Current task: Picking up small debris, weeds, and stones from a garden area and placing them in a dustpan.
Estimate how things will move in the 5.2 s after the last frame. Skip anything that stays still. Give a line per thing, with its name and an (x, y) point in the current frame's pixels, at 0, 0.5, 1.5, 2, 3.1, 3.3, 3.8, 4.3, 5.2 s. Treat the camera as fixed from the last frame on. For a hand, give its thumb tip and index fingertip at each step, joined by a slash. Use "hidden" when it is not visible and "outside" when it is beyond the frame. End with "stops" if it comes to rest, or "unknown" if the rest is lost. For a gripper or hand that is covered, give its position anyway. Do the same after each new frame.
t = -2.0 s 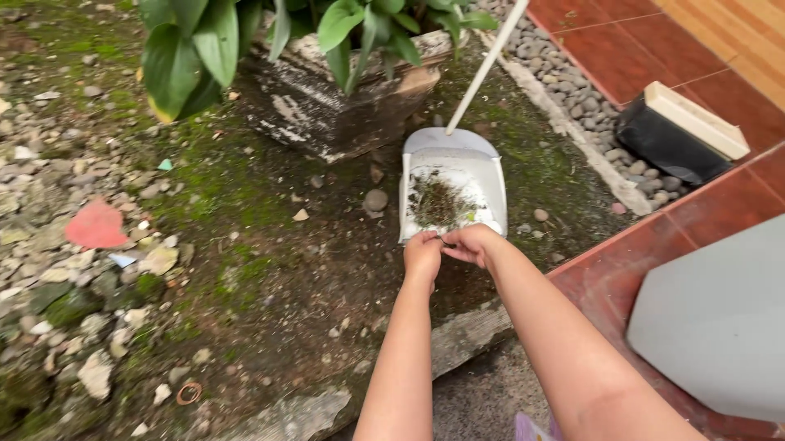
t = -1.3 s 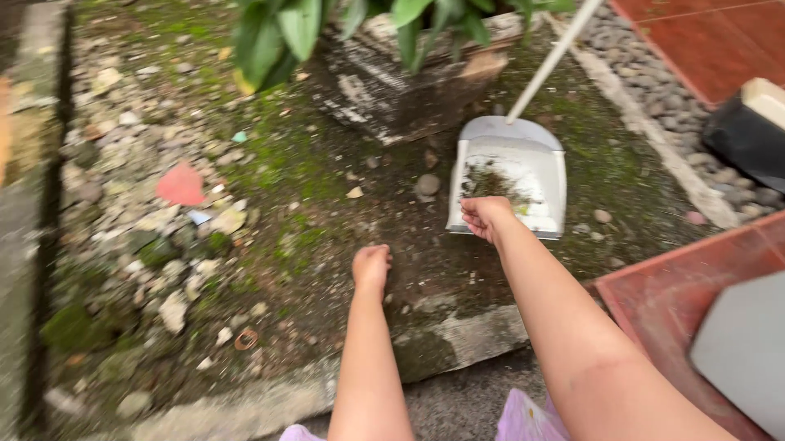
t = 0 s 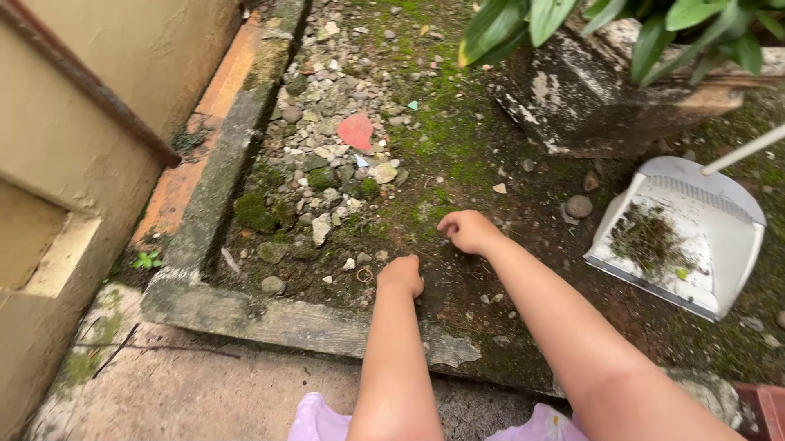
left hand: (413, 280)/(414, 267) (369, 288)/(354, 270) (374, 282)/(363, 264) (377, 283)/(368, 268) (377, 286)/(368, 271) (379, 285)/(370, 272) (378, 286)/(370, 271) (377, 285)/(370, 271) (351, 272)/(339, 262)
right hand: (455, 235)/(440, 230) (403, 246)/(396, 241) (415, 258)/(413, 256) (406, 265)/(404, 261) (407, 262)/(404, 263) (404, 275)/(402, 264) (404, 264)/(404, 262) (400, 264)/(398, 262) (369, 292)/(365, 277)

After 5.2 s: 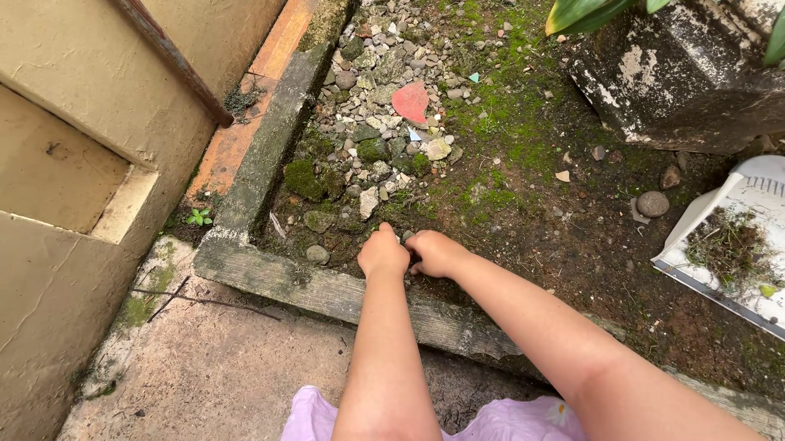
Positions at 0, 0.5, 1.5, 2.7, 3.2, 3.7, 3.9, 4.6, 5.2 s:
small clump of weeds and dirt: hidden hidden (433, 236) hidden (415, 243) (407, 249) hidden hidden hidden
left hand: (399, 249)/(387, 237) (396, 250)/(387, 238) (394, 251)/(384, 238) (376, 240)/(363, 241) (378, 239)/(365, 242) (380, 240)/(366, 242) (380, 240)/(366, 242) (372, 238)/(359, 242) (372, 238)/(359, 241)
right hand: (414, 272)/(412, 256) (423, 260)/(421, 259) (433, 242)/(433, 236) (407, 260)/(403, 254) (411, 251)/(411, 247) (408, 259)/(411, 252) (409, 258)/(406, 252) (403, 280)/(399, 276) (406, 270)/(402, 265)

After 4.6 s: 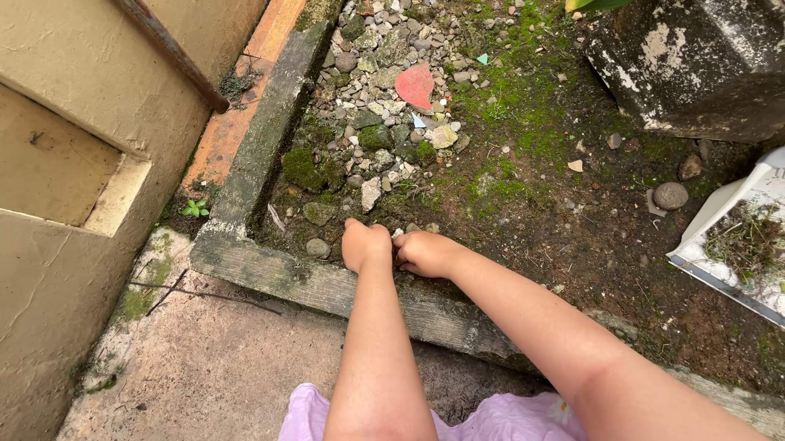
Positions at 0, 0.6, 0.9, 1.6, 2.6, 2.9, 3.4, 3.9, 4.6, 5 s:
small clump of weeds and dirt: hidden hidden hidden hidden hidden (414, 231) (600, 205) outside hidden hidden
left hand: (373, 228)/(359, 231) (373, 227)/(360, 231) (374, 227)/(360, 230) (375, 225)/(362, 228) (380, 226)/(367, 229) (404, 225)/(392, 219) (494, 244)/(489, 226) (524, 251)/(521, 234) (508, 255)/(497, 238) (482, 256)/(468, 238)
right hand: (405, 272)/(401, 267) (408, 261)/(405, 255) (403, 264)/(403, 260) (389, 254)/(389, 255) (391, 254)/(389, 246) (418, 237)/(419, 231) (602, 195)/(600, 189) outside (597, 236)/(592, 233) (531, 242)/(524, 233)

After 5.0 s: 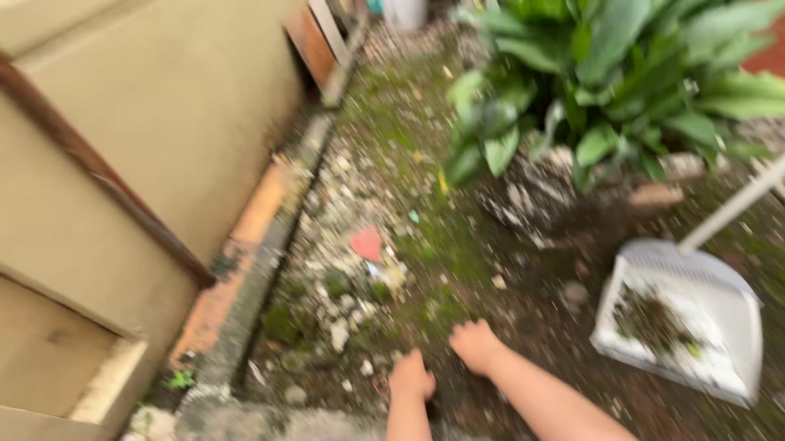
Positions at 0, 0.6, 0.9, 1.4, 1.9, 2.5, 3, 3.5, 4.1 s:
left hand: (431, 375)/(417, 360) (410, 386)/(404, 370) (397, 384)/(383, 367) (385, 384)/(368, 370) (387, 382)/(368, 367) (388, 373)/(372, 361) stops
right hand: (468, 353)/(461, 346) (434, 372)/(424, 354) (409, 395)/(392, 372) (406, 381)/(392, 379) (407, 386)/(398, 383) (403, 383)/(397, 380) stops

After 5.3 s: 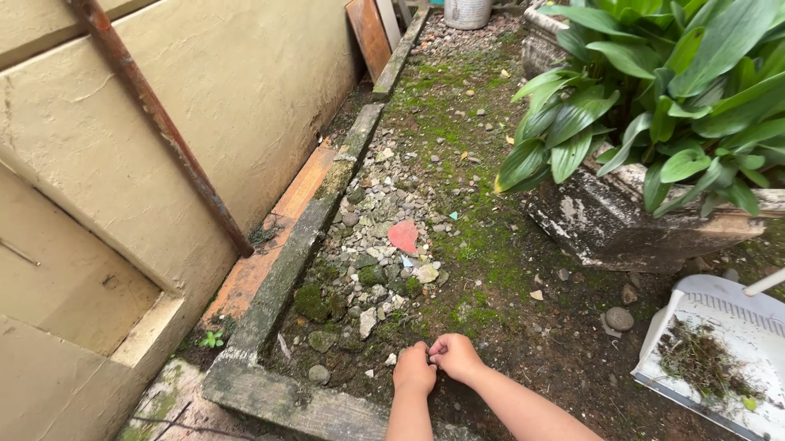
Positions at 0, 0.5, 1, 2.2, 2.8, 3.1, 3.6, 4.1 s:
left hand: (435, 368)/(426, 354) (453, 361)/(448, 353) (455, 346)/(436, 327) (523, 378)/(522, 357) (430, 372)/(425, 354) (401, 371)/(395, 355) (405, 378)/(392, 353) (397, 370)/(394, 352)
right hand: (432, 358)/(431, 355) (454, 352)/(449, 349) (523, 307)/(521, 296) (634, 355)/(633, 354) (438, 371)/(439, 362) (455, 350)/(450, 348) (454, 357)/(444, 347) (416, 363)/(401, 349)

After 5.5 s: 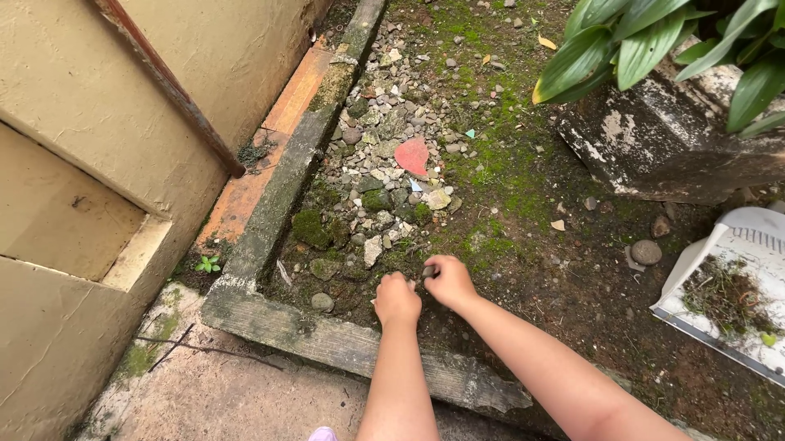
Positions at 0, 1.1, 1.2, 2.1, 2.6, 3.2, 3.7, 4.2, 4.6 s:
left hand: (412, 285)/(403, 284) (391, 265)/(387, 264) (390, 266)/(386, 265) (501, 267)/(496, 265) (463, 266)/(460, 271) (443, 276)/(439, 277) (419, 274)/(414, 273) (423, 276)/(416, 272) (428, 277)/(420, 273)
right hand: (429, 279)/(426, 264) (409, 250)/(412, 245) (411, 249)/(413, 246) (648, 233)/(646, 235) (699, 272)/(710, 263) (528, 258)/(527, 253) (524, 255)/(522, 253) (517, 255)/(511, 251) (517, 250)/(513, 249)

